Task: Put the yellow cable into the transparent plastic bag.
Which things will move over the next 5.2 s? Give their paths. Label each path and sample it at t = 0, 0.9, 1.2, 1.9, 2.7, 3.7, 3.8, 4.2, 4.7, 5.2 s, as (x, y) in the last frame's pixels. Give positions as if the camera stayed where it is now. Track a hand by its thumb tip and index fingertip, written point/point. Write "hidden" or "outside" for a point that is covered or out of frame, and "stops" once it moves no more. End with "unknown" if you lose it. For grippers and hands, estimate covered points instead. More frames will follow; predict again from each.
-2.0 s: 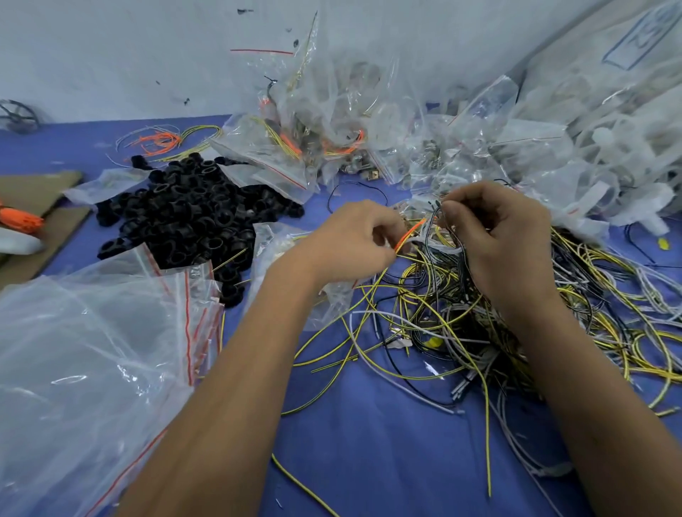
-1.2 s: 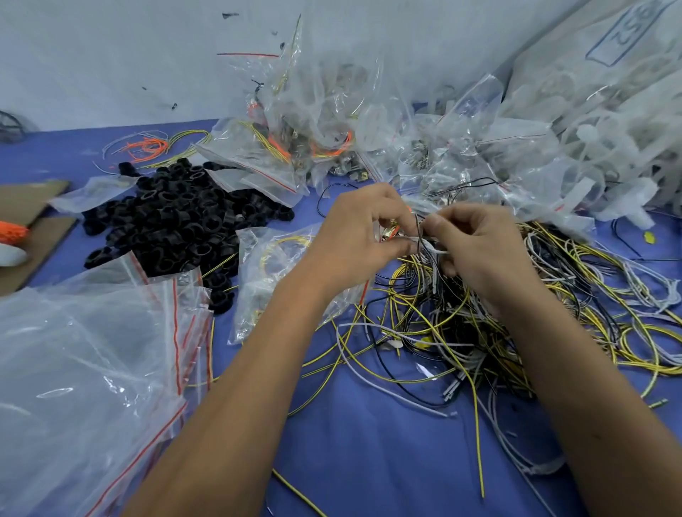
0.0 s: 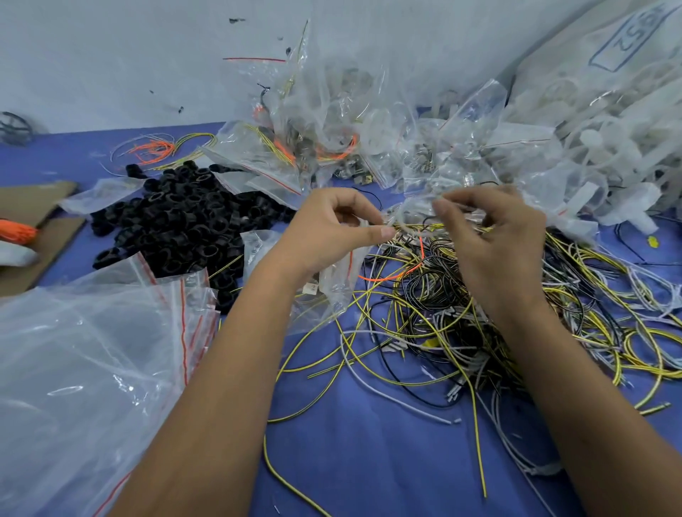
clear zip bag with red seal: (304, 282) (325, 270) (334, 276) (352, 264) (332, 269) (308, 289) (307, 289) (317, 287) (322, 283) (312, 286)
coiled black cable: hidden hidden hidden hidden hidden (445, 272) (445, 272) (437, 266) (460, 202) (493, 197)
left hand: (392, 234)/(377, 227) (385, 216)/(385, 224) (424, 223)/(417, 231) (406, 166)/(408, 203) (344, 176)/(360, 198) (371, 257)/(386, 224) (367, 259)/(386, 222) (402, 241)/(421, 232) (397, 212)/(409, 192) (424, 237)/(424, 245)
right hand: (439, 200)/(438, 196) (428, 213)/(426, 216) (417, 258)/(403, 250) (462, 206)/(458, 201) (376, 281)/(380, 276) (461, 260)/(463, 251) (461, 242)/(469, 247) (426, 265)/(443, 268) (479, 186)/(471, 197) (517, 175)/(503, 191)

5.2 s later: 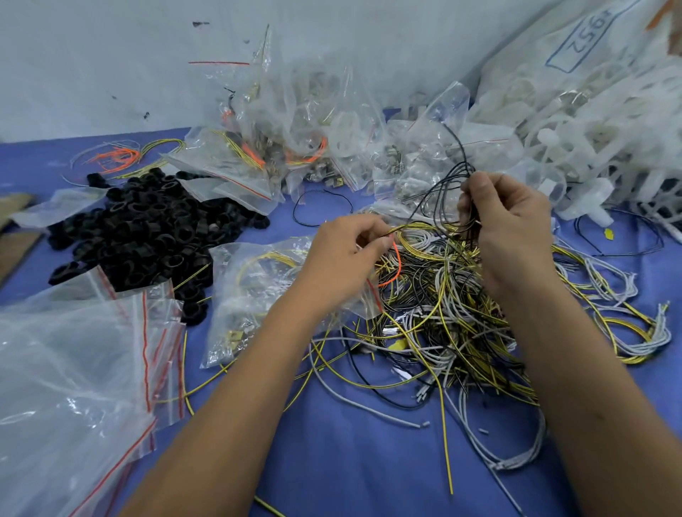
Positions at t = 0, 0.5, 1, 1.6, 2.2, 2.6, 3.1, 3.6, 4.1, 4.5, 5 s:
clear zip bag with red seal: (279, 293) (277, 295) (294, 287) (282, 275) (294, 278) (308, 289) (321, 287) (322, 278) (322, 277) (315, 277) (328, 266)
coiled black cable: (453, 197) (467, 185) (358, 261) (404, 235) (412, 238) (383, 249) (347, 264) (311, 278) (313, 280) hidden hidden
left hand: (391, 239)/(390, 247) (389, 281)/(383, 235) (331, 251)/(330, 245) (297, 231)/(299, 217) (331, 225)/(334, 223) (375, 244)/(380, 239) (413, 236)/(414, 232) (200, 189)/(202, 195) (274, 184)/(283, 202) (344, 225)/(345, 238) (349, 212)/(351, 220)
right hand: (475, 174)/(462, 191) (486, 169)/(473, 184) (360, 243)/(359, 263) (402, 219)/(405, 236) (410, 224)/(416, 239) (371, 252)/(372, 266) (388, 277)/(376, 266) (380, 232)/(362, 232) (354, 275)/(343, 284) (380, 274)/(354, 269) (389, 268)/(361, 223)

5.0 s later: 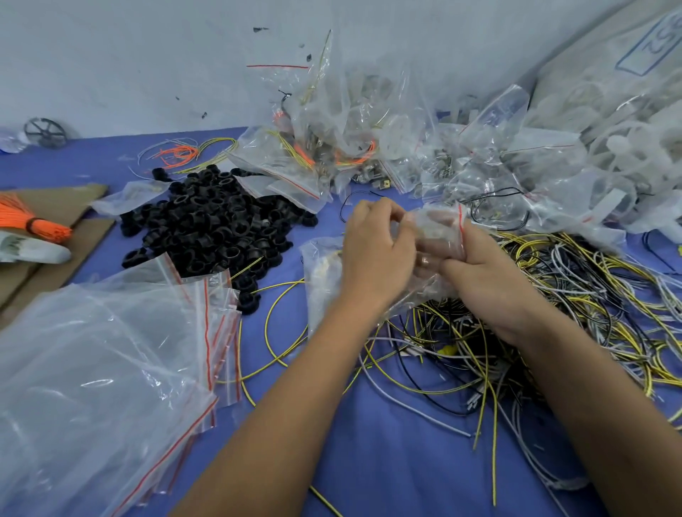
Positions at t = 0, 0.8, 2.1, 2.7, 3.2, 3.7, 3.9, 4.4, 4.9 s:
clear zip bag with red seal: (378, 267) (391, 259) (422, 242) (425, 231) (409, 241) (433, 235) (416, 248) (403, 257) (403, 254)
coiled black cable: hidden (380, 259) (411, 249) (414, 236) (403, 244) hidden hidden hidden hidden
small clear zip bag of metal parts: hidden hidden hidden hidden hidden (564, 205) (596, 200) (566, 210) (580, 185)
white plastic spoked wheel: hidden hidden hidden hidden outside outside outside (642, 205) (677, 170)
left hand: (404, 214)/(404, 223) (334, 267)/(334, 254) (367, 303)/(380, 248) (358, 271)/(354, 242) (334, 214)/(305, 228) (514, 168)/(460, 201) (571, 198)/(498, 165) (455, 273)/(451, 276) (442, 212)/(429, 220)
right hand: (440, 273)/(417, 226) (455, 244)/(446, 204) (480, 222)/(502, 162) (497, 234)/(519, 169) (503, 213)/(521, 180) (597, 222)/(591, 202) (631, 219)/(629, 209) (570, 236)/(595, 225) (642, 166)/(655, 167)

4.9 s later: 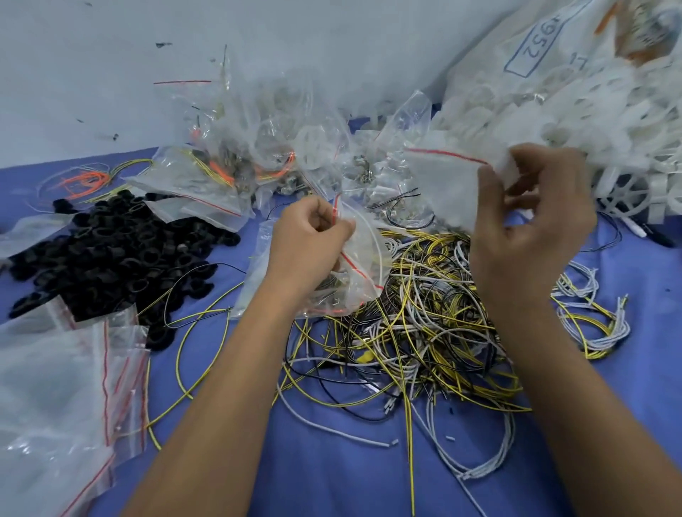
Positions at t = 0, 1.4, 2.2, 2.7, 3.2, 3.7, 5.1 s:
clear zip bag with red seal: (314, 267) (313, 270) (316, 284) (338, 282) (306, 286) (290, 277) (319, 247)
small clear zip bag of metal parts: (448, 187) (455, 253) stops
white plastic spoked wheel: (506, 171) hidden (291, 294) (331, 278) (293, 280) (242, 299) (282, 280)
white plastic spoked wheel: (550, 198) (550, 198) (550, 198) (543, 196) (541, 174) (366, 223) (307, 219)
left hand: (347, 221)/(334, 230) (412, 210)/(408, 220) (363, 220)/(364, 233) (428, 226)/(432, 234) (369, 230)/(369, 246) (308, 205)/(308, 216) (303, 197)/(305, 206)
right hand: (496, 165)/(508, 165) (375, 287)/(363, 301) (457, 183)/(450, 220) (533, 219)/(536, 193) (559, 173)/(566, 179) (387, 232)/(384, 222) (366, 198)/(354, 198)

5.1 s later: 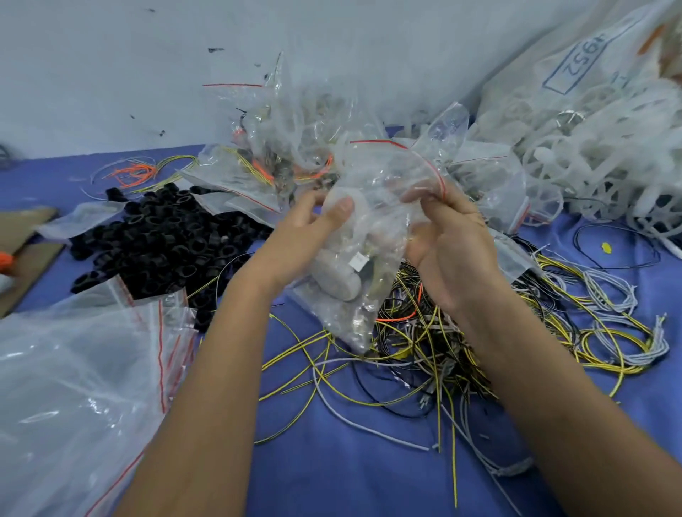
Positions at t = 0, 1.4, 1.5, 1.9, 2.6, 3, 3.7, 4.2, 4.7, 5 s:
clear zip bag with red seal: (362, 245) (372, 338) stops
white plastic spoked wheel: (336, 272) (374, 365) stops
white plastic spoked wheel: (350, 219) (339, 315) stops
left hand: (353, 197)/(349, 206) (299, 259)/(288, 248) (292, 260)/(279, 245) (305, 236)/(290, 214) (371, 232)/(368, 235) (376, 236)/(372, 237) (375, 230)/(378, 231) (368, 236)/(364, 240) (365, 242)/(358, 247) (359, 249)/(353, 252)
right hand: (411, 201)/(403, 200) (405, 215)/(420, 216) (403, 212)/(423, 214) (387, 229)/(398, 214) (386, 226)/(383, 227) (392, 225)/(390, 235) (385, 228)/(387, 239) stops

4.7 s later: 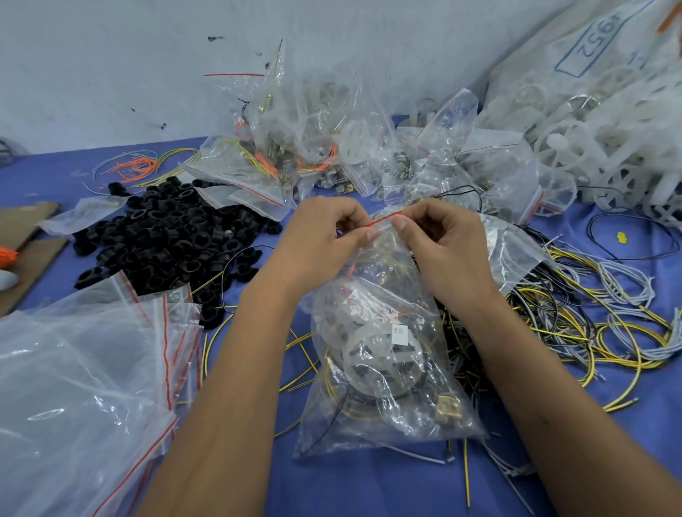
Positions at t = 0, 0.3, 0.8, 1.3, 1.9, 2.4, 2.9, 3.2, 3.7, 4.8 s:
clear zip bag with red seal: (380, 336) (381, 336) (381, 341) (381, 347) (381, 349) (381, 349) (381, 347) (381, 346) (382, 343) (354, 269)
white plastic spoked wheel: (383, 357) (383, 358) (383, 358) (382, 358) (383, 360) (384, 360) (384, 359) (385, 358) (385, 357) (367, 310)
white plastic spoked wheel: (344, 311) (345, 312) (344, 311) (344, 312) (343, 311) (344, 311) (344, 311) (345, 311) (346, 310) (333, 264)
left hand: (374, 234)/(367, 239) (368, 241)/(362, 245) (361, 246)/(355, 251) (351, 254)/(348, 256) (340, 260)/(339, 254) (347, 257)/(342, 254) (332, 252)/(327, 249) (335, 250)/(331, 247) (317, 240)/(313, 239) (312, 224)/(321, 242)
right hand: (395, 217)/(395, 229) (395, 219)/(395, 230) (387, 227)/(392, 246) (369, 251)/(371, 247) (367, 254)/(370, 255) (368, 252)/(369, 254) (370, 252)/(372, 254) (369, 251)/(369, 250) (375, 248)/(372, 246) (400, 189)/(381, 218)

